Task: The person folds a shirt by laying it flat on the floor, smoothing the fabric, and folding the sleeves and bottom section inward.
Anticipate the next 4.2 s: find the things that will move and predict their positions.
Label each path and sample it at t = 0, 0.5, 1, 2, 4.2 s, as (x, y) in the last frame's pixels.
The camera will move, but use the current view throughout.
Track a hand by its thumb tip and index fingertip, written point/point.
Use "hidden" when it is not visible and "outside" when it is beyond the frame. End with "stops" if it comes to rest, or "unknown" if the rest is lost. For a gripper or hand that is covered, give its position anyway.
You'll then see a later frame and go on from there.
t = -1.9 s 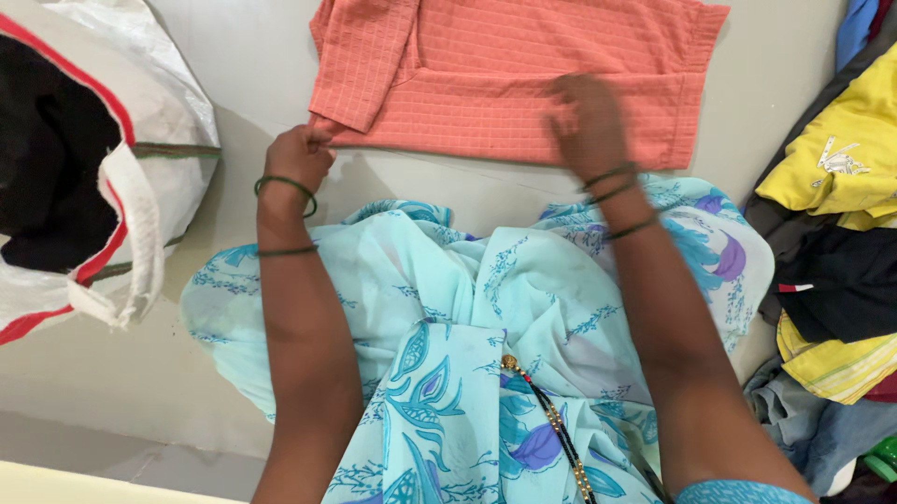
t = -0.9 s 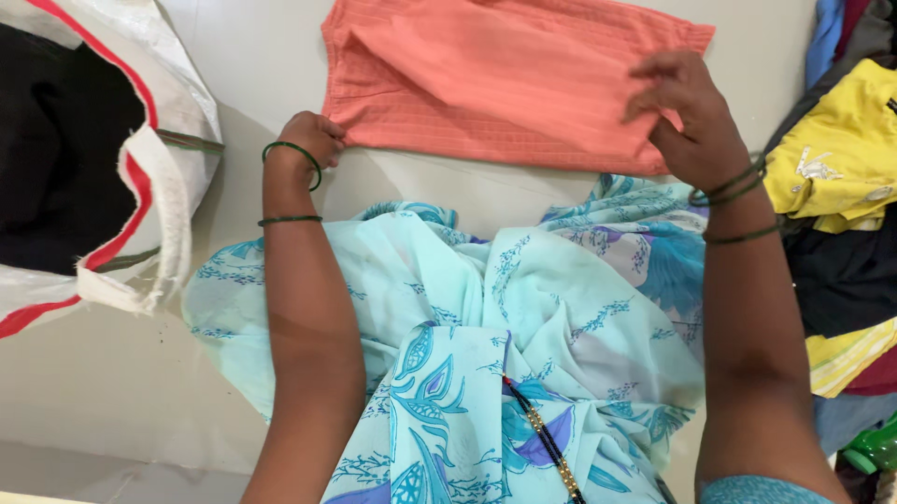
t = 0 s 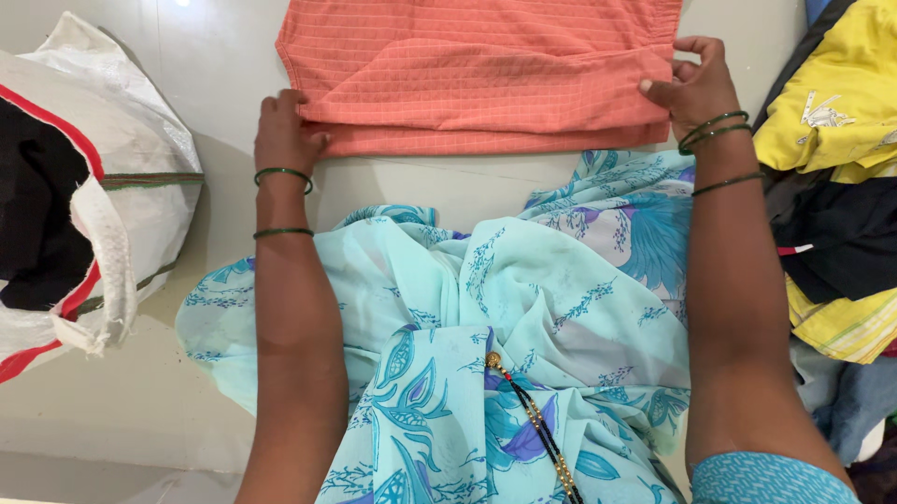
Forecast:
coral long-sleeved shirt: (484, 73) (486, 73) (488, 72) (482, 78) (442, 62)
left hand: (325, 140)/(301, 107) (310, 133)/(307, 121) (309, 138)/(309, 129) (430, 130)/(424, 73) (303, 43)/(326, 48)
right hand: (643, 87)/(677, 44) (652, 104)/(668, 64) (658, 86)/(671, 55) (518, 118)/(526, 58) unknown

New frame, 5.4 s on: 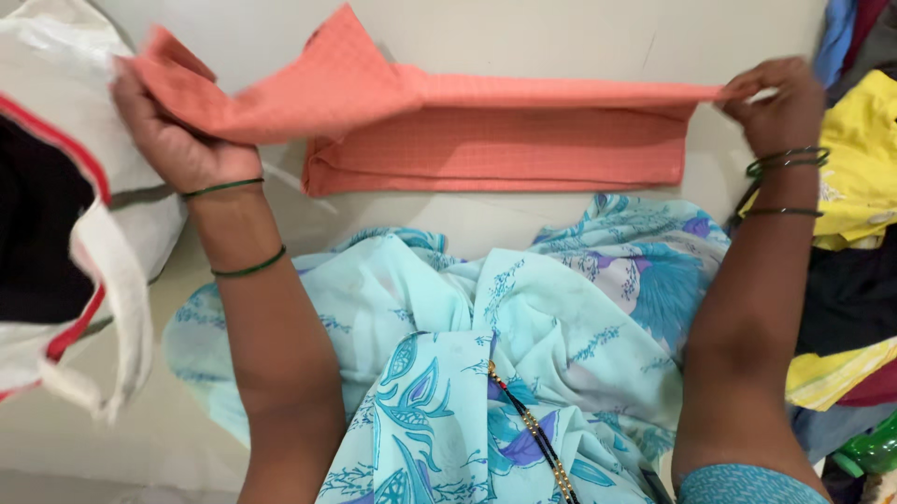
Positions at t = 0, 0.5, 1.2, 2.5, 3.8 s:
coral long-sleeved shirt: (469, 123) (509, 132) (514, 140) (519, 138) (545, 154)
left hand: (131, 74)/(130, 38) (291, 180)/(268, 164) (275, 151)/(259, 158) (364, 118)/(361, 120) (372, 103)/(353, 114)
right hand: (719, 110)/(731, 100) (686, 130)/(702, 129) (680, 141)/(726, 112) (706, 124)/(711, 109) (752, 187)/(762, 172)

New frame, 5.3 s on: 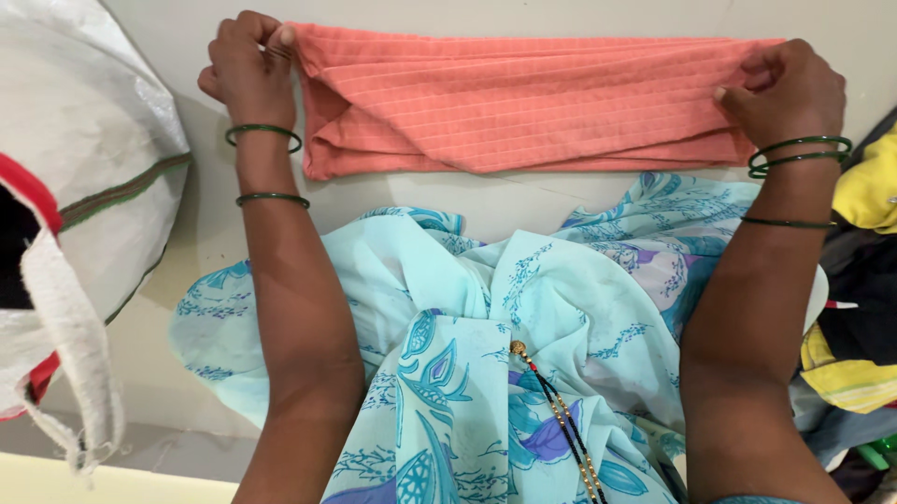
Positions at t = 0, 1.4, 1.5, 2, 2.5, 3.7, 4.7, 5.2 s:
coral long-sleeved shirt: (530, 101) (492, 75) (491, 76) (483, 74) (472, 83) (477, 81) (486, 82) (486, 81)
left hand: (299, 28)/(284, 38) (492, 107)/(465, 40) (489, 104)/(460, 37) (464, 76)/(412, 18) (421, 58)/(351, 10) (371, 45)/(284, 16) (327, 31)/(249, 5) (294, 30)/outside
right hand: (730, 102)/(760, 83) (535, 104)/(584, 36) (541, 97)/(594, 33) (583, 69)/(655, 17) (594, 65)/(665, 17) (602, 70)/(685, 22) (603, 72)/(700, 14) (605, 71)/(704, 14)

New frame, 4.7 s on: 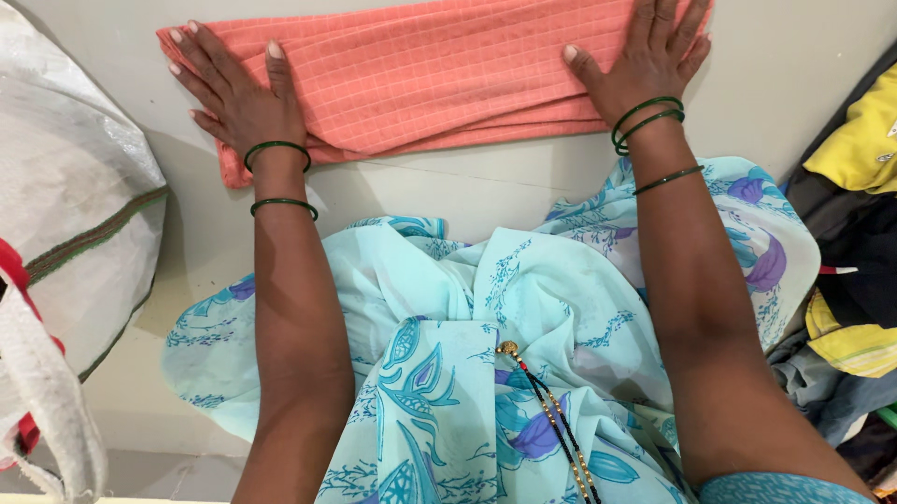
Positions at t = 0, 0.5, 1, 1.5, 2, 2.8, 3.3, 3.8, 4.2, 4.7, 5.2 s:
coral long-sleeved shirt: (446, 78) (447, 77) (450, 78) (447, 59) (438, 67) (421, 100) (424, 76) (426, 50) (437, 42) stops
left hand: (280, 45)/(198, 27) (247, 48)/(175, 24) (214, 49)/(148, 37) (309, 22)/outside (464, 155)/(435, 81) (446, 185)/(406, 114) (426, 139)/(382, 80) (416, 108)/(366, 58) stops
right hand: (564, 55)/outside (566, 54)/outside (571, 55)/outside (569, 42)/outside (565, 72)/(641, 3) (475, 152)/(492, 79) (485, 122)/(507, 50) (491, 106)/(513, 28) (515, 83)/(544, 2) (543, 57)/outside (547, 53)/outside

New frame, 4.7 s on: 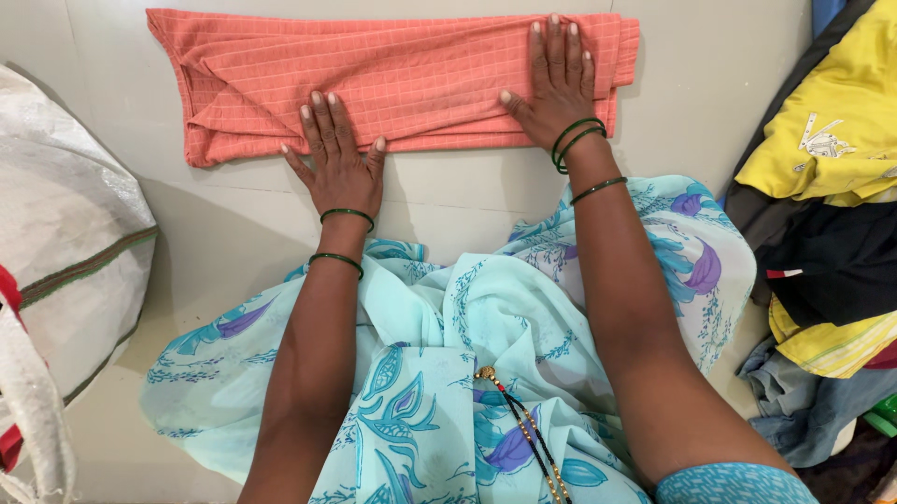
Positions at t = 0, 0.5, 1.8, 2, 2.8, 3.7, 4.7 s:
coral long-sleeved shirt: (399, 84) (400, 86) (408, 93) (409, 93) (449, 95) (452, 95) (461, 110)
left hand: (384, 137)/(332, 98) (386, 137)/(334, 98) (378, 133)/(322, 95) (379, 133)/(323, 95) (367, 123)/(307, 88) (410, 146)/(376, 98) (420, 140)/(389, 99)
right hand: (500, 94)/(541, 26) (503, 91)/(551, 23) (575, 91)/(641, 64) (575, 92)/(644, 58) (614, 75)/(686, 17) (508, 69)/(565, 19) (513, 62)/(576, 6)

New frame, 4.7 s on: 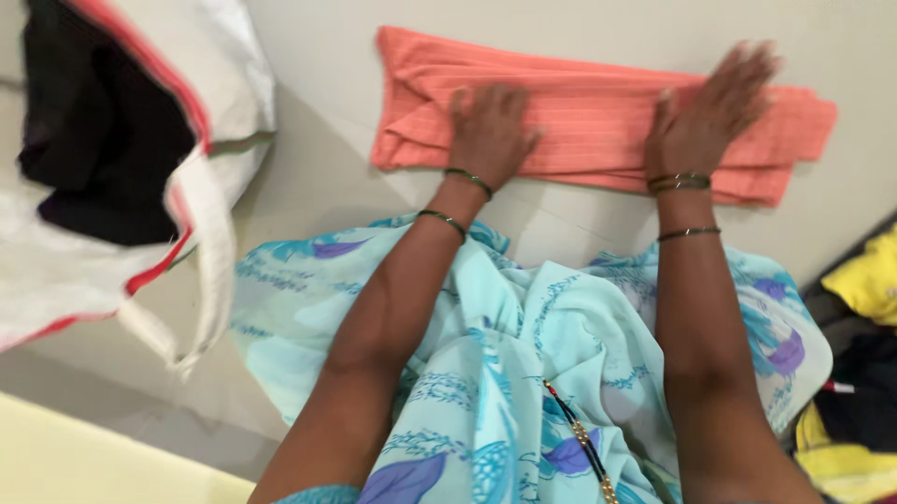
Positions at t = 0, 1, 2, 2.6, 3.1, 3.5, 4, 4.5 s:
coral long-sleeved shirt: (589, 119) (600, 114) (593, 114) (593, 115) (590, 116) (581, 130) (566, 128) (569, 146)
left hand: (541, 136)/(525, 90) (549, 144)/(543, 80) (543, 143)/(535, 83) (541, 142)/(531, 84) (540, 141)/(531, 84) (522, 149)/(519, 90) (519, 173)/(519, 120) (554, 158)/(529, 96)
right hand: (656, 89)/(733, 56) (598, 107)/(650, 58) (661, 86)/(727, 49) (695, 84)/(765, 56) (715, 87)/(783, 65) (702, 111)/(767, 92) (709, 173)/(715, 157) (709, 179)/(728, 146)

